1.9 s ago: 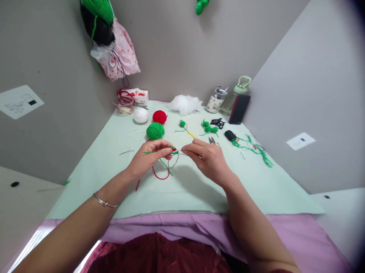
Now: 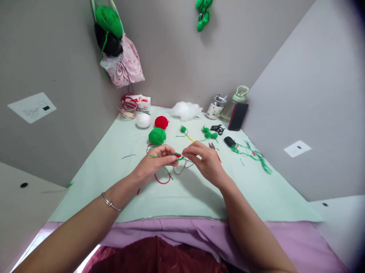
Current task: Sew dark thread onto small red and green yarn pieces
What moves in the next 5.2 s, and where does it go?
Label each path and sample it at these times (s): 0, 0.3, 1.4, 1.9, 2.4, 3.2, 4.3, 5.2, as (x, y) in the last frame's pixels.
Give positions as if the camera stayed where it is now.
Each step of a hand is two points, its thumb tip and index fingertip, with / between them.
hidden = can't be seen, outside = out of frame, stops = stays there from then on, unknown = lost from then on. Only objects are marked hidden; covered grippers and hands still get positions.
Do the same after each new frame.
small red and green crochet watermelon slice: (179, 156) (177, 156) (151, 137) (165, 142) (174, 154) (171, 148) (176, 151) (119, 124)
needle with dark thread: (182, 165) (177, 167) hidden (209, 178) (179, 168) (171, 162) (180, 170) (209, 135)
left hand: (177, 156)/(176, 155) (177, 155)/(174, 155) (151, 135)/(145, 136) (163, 143)/(159, 142) (175, 154)/(172, 153) (170, 150)/(166, 150) (173, 149)/(176, 154) (121, 123)/(117, 128)
right hand: (186, 154)/(182, 156) (181, 160)/(177, 158) unknown

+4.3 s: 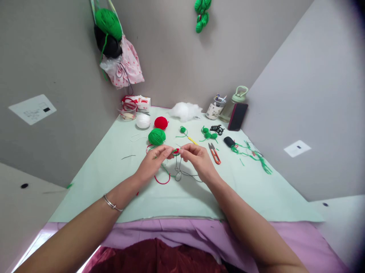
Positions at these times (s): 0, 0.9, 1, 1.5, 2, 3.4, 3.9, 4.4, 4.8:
small red and green crochet watermelon slice: (176, 152) (119, 125) (115, 124) (142, 128) (166, 146) (171, 150) stops
needle with dark thread: (180, 170) (208, 135) (210, 134) (214, 159) (178, 159) stops
orange thread snips: (214, 153) (214, 153) (214, 153) (214, 153) (214, 151) (183, 153) (182, 154) (192, 149) (203, 148)
left hand: (173, 149)/(176, 154) (121, 123)/(117, 128) (118, 123)/(113, 127) (143, 129)/(142, 130) (167, 148)/(166, 148) (171, 151)/(170, 156) stops
right hand: (179, 149)/(180, 153) (285, 132)/(292, 139) (297, 141)/(308, 145) (271, 144)/(267, 144) (212, 152)/(214, 152) (182, 158)/(181, 152) (183, 158)/(180, 153) (188, 152)/(186, 147) (199, 150)/(195, 149)

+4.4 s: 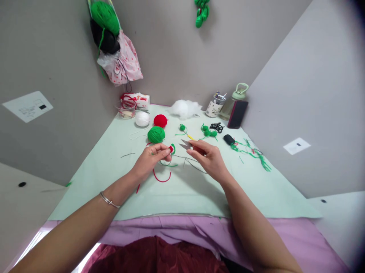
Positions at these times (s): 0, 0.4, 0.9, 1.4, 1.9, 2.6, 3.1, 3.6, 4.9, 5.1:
small red and green crochet watermelon slice: (172, 149) (171, 148) (170, 146) (173, 146) (138, 146) (124, 139) (135, 148) (130, 144) stops
small red and green crochet watermelon slice: (160, 148) (160, 148) (160, 148) (160, 148) (160, 148) (160, 148) (160, 148) hidden (178, 145) (178, 145)
needle with dark thread: (189, 162) (189, 162) (174, 156) (175, 163) (188, 165) (188, 162) (188, 164) (192, 167) stops
orange thread snips: (191, 146) (202, 146) (205, 148) stops
left hand: (171, 149)/(171, 154) (170, 148)/(169, 153) (169, 148)/(168, 152) (170, 148)/(171, 149) (138, 145)/(137, 149) (132, 137)/(129, 145) (137, 145)/(139, 139) (159, 147)/(163, 152) (177, 144)/(177, 142) (178, 144)/(177, 142)
right hand: (187, 150)/(186, 145) (198, 148)/(194, 147) (183, 162)/(183, 165) (174, 161)/(174, 162) (193, 160)/(193, 162) (199, 142)/(197, 143) (197, 143)/(196, 145) (190, 149)/(188, 149) (189, 152)/(186, 155) (189, 152)/(186, 156)

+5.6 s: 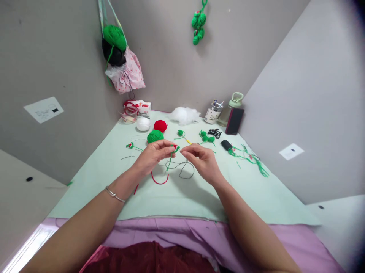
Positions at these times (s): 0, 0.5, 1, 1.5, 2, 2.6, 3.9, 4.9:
small red and green crochet watermelon slice: (176, 149) (177, 151) (177, 152) (175, 151) (174, 150) (176, 155) (177, 163) (177, 163)
needle with dark thread: (184, 167) (184, 166) (181, 170) (183, 167) (183, 167) (180, 172) (184, 170) (203, 146)
left hand: (175, 148)/(175, 147) (177, 150)/(179, 150) (177, 150)/(175, 150) (175, 149)/(174, 148) (173, 147)/(173, 147) (179, 154)/(176, 154) (180, 160)/(176, 161) (180, 160)/(176, 160)
right hand: (183, 152)/(181, 154) (183, 153)/(182, 156) (176, 158)/(176, 158) (179, 156)/(176, 154) (182, 157)/(176, 153) (179, 154)/(179, 154) (180, 164)/(181, 165) (225, 133)/(225, 134)

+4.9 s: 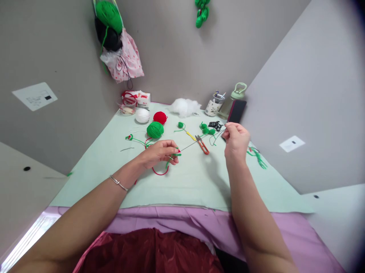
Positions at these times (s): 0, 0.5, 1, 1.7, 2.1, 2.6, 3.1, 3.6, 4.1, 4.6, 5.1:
small red and green crochet watermelon slice: (177, 154) (178, 156) (178, 156) (172, 138) (172, 138) (172, 140) (174, 142) (175, 141) (176, 143) (177, 143) (182, 148)
needle with dark thread: (204, 137) (206, 139) (208, 140) (182, 148) (178, 157) (178, 158) (179, 158) (178, 158) (179, 158) (179, 159) (191, 143)
left hand: (181, 151)/(176, 151) (182, 154)/(177, 153) (182, 155)/(177, 154) (173, 140)/(172, 137) (175, 141)/(171, 138) (175, 142)/(171, 138) (177, 144)/(172, 141) (177, 142)/(174, 140) (175, 144)/(176, 142) (178, 145)/(177, 143) (184, 149)/(181, 148)
right hand: (227, 124)/(227, 126) (236, 123)/(236, 126) (240, 123)/(240, 126) (196, 141)/(190, 143) (182, 145)/(182, 149) (180, 148)/(180, 152) (179, 147)/(180, 151) (180, 144)/(181, 149) (177, 146)/(180, 151) (183, 142)/(182, 147) (201, 129)/(202, 132)

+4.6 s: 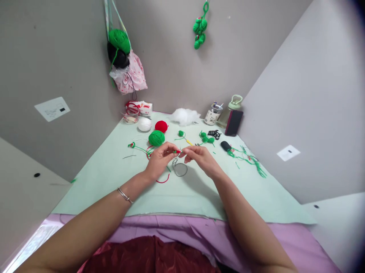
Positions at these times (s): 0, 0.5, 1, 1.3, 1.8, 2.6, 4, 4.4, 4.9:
needle with dark thread: (180, 167) (191, 151) (211, 151) (184, 161) (193, 155) (192, 156) (184, 160) stops
left hand: (178, 154)/(178, 152) (184, 158)/(181, 156) (178, 150)/(177, 151) (180, 154)/(178, 153) (180, 154)/(179, 154) (181, 155)/(179, 153) (180, 151)/(177, 152) (177, 149)/(175, 150) (177, 148)/(174, 149)
right hand: (184, 151)/(182, 156) (201, 138)/(201, 141) (242, 136)/(243, 135) (184, 156)/(180, 152) (203, 145)/(203, 148) (197, 146)/(194, 148) (186, 150)/(181, 148) (187, 152)/(182, 153) (189, 151)/(183, 153)

